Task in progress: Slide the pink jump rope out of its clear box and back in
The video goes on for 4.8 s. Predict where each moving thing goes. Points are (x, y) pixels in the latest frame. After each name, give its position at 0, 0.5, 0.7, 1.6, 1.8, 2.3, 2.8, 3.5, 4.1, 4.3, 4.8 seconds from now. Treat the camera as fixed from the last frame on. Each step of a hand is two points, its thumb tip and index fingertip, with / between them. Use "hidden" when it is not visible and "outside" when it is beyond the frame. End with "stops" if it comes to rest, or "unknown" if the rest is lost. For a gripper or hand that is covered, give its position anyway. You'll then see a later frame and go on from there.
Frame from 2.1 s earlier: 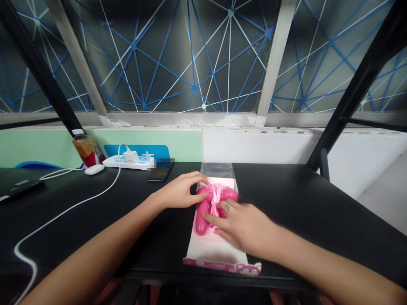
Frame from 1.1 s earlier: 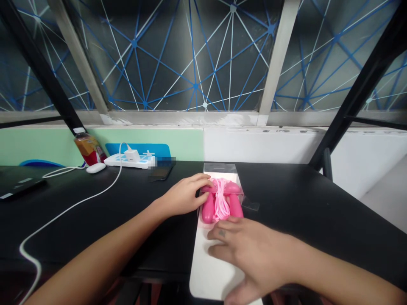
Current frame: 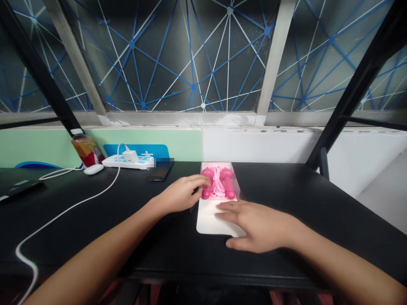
pink jump rope: (218, 182) (216, 183) (216, 182) (217, 180) (216, 180) (216, 180) (216, 180) (216, 178) (216, 179) (218, 177) (218, 172)
pink and white cardboard insert: (218, 202) (217, 198) (218, 195) (217, 191) (217, 191) (217, 192) (216, 191) (216, 189) (216, 191) (218, 189) (218, 185)
left hand: (201, 190)/(214, 188) (205, 190)/(211, 190) (206, 202)/(212, 191) (203, 199)/(211, 188) (203, 197)/(208, 190) (198, 199)/(207, 190) (203, 195)/(207, 191) (204, 193)/(208, 191) (204, 197)/(208, 193) (206, 194)/(209, 191) (205, 191)/(209, 188)
right hand: (231, 247)/(216, 217) (232, 208)/(223, 186) (232, 204)/(225, 185) (235, 199)/(230, 185) (236, 199)/(231, 187) (240, 203)/(228, 189) (237, 199)/(229, 194) (230, 215)/(228, 201) (231, 196)/(228, 197) (234, 195)/(230, 194) (237, 192)/(230, 192)

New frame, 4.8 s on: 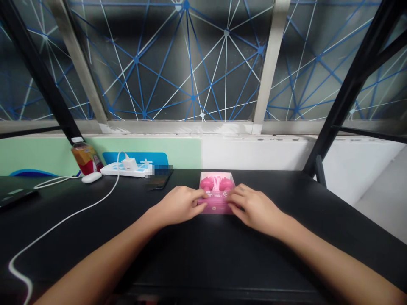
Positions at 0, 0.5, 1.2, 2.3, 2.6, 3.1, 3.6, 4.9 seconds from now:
pink jump rope: (216, 186) (222, 185) (222, 185) (222, 188) (223, 188) (224, 191) (227, 190) (227, 225)
pink and white cardboard insert: (216, 198) (221, 197) (223, 197) (224, 200) (225, 199) (226, 207) (229, 207) (231, 250)
clear plastic box: (216, 192) (220, 192) (220, 191) (221, 192) (221, 191) (222, 190) (224, 188) (218, 184)
left hand: (205, 204)/(208, 201) (211, 203)/(214, 200) (208, 202)/(214, 194) (213, 203)/(215, 196) (215, 202)/(217, 196) (215, 201)/(216, 195) (216, 193)/(215, 191) (221, 216)/(219, 208)
right hand: (232, 205)/(227, 204) (238, 204)/(232, 204) (242, 204)/(231, 194) (240, 210)/(233, 196) (241, 201)/(234, 197) (243, 220)/(230, 198) (243, 233)/(233, 234) (237, 215)/(234, 207)

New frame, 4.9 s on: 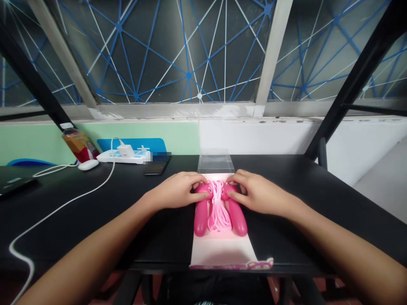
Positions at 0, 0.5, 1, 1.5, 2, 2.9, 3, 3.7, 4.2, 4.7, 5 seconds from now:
pink jump rope: (218, 207) (212, 205) (207, 204) (203, 205) (205, 200) (202, 199) (199, 205) (199, 208) (202, 201) (203, 200) (203, 197)
pink and white cardboard insert: (221, 235) (213, 234) (208, 232) (205, 233) (205, 230) (205, 223) (203, 233) (203, 237) (206, 226) stops
clear plastic box: (216, 164) (216, 164) (216, 164) (216, 164) (216, 164) (207, 165) stops
left hand: (210, 196)/(209, 187) (199, 193)/(199, 190) (193, 193)/(192, 186) (188, 196)/(190, 188) (193, 190)/(194, 182) (188, 172)/(191, 167) (188, 174)/(189, 170) (183, 176)/(192, 168) (182, 178)/(192, 173) (182, 197)/(195, 170) (186, 188)/(194, 173)
right hand: (230, 195)/(227, 187) (226, 191)/(223, 189) (221, 192)/(224, 188) (216, 193)/(220, 188) (203, 237)/(201, 210) (213, 224)/(199, 211) (212, 231)/(197, 217) (212, 235)/(197, 221) (212, 219)/(200, 204) (212, 221)/(201, 207) (211, 226)/(198, 203)

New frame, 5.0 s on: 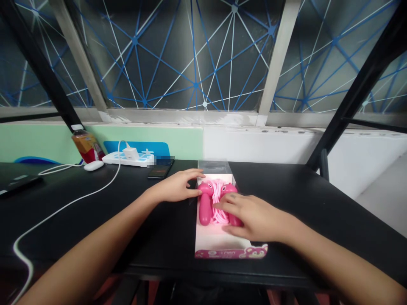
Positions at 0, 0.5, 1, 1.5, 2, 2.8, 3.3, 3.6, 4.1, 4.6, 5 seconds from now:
pink jump rope: (218, 202) (218, 195) (218, 193) (218, 180) (216, 180) (217, 178) stops
pink and white cardboard insert: (220, 228) (222, 217) (220, 223) (220, 201) (218, 193) (218, 188) stops
clear plastic box: (214, 172) (214, 172) (216, 173) (218, 178) stops
left hand: (201, 193)/(208, 179) (199, 187)/(208, 180) (199, 184)/(208, 180) (201, 189)/(210, 189) (202, 188)/(207, 189) (205, 195)/(209, 187) (202, 192)/(209, 184) (203, 191)/(207, 185) (198, 192)/(206, 187) (200, 190)/(206, 187) (200, 189)/(206, 187)
right hand: (227, 229)/(214, 207) (224, 212)/(217, 197) (223, 299)/(208, 252) (216, 239)/(209, 214) (235, 203)/(224, 190) (233, 204)/(225, 183) (236, 194)/(227, 187) (237, 192)/(231, 184) (240, 197)/(230, 188) (238, 194)/(231, 188) (237, 194)/(232, 188)

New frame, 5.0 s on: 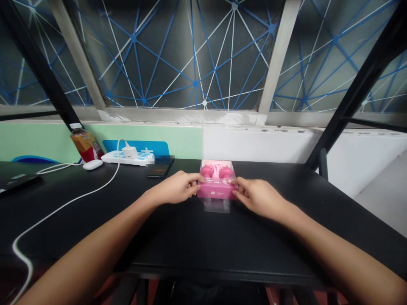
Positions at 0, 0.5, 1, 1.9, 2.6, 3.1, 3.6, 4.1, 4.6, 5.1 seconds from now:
right hand: (237, 192)/(232, 186) (235, 191)/(236, 190) (236, 193)/(228, 191) (228, 208)/(226, 196) (228, 205)/(228, 196) (229, 201)/(224, 186) (229, 198)/(225, 185) (231, 194)/(227, 189) (231, 191)/(229, 191) (231, 191)/(229, 192)

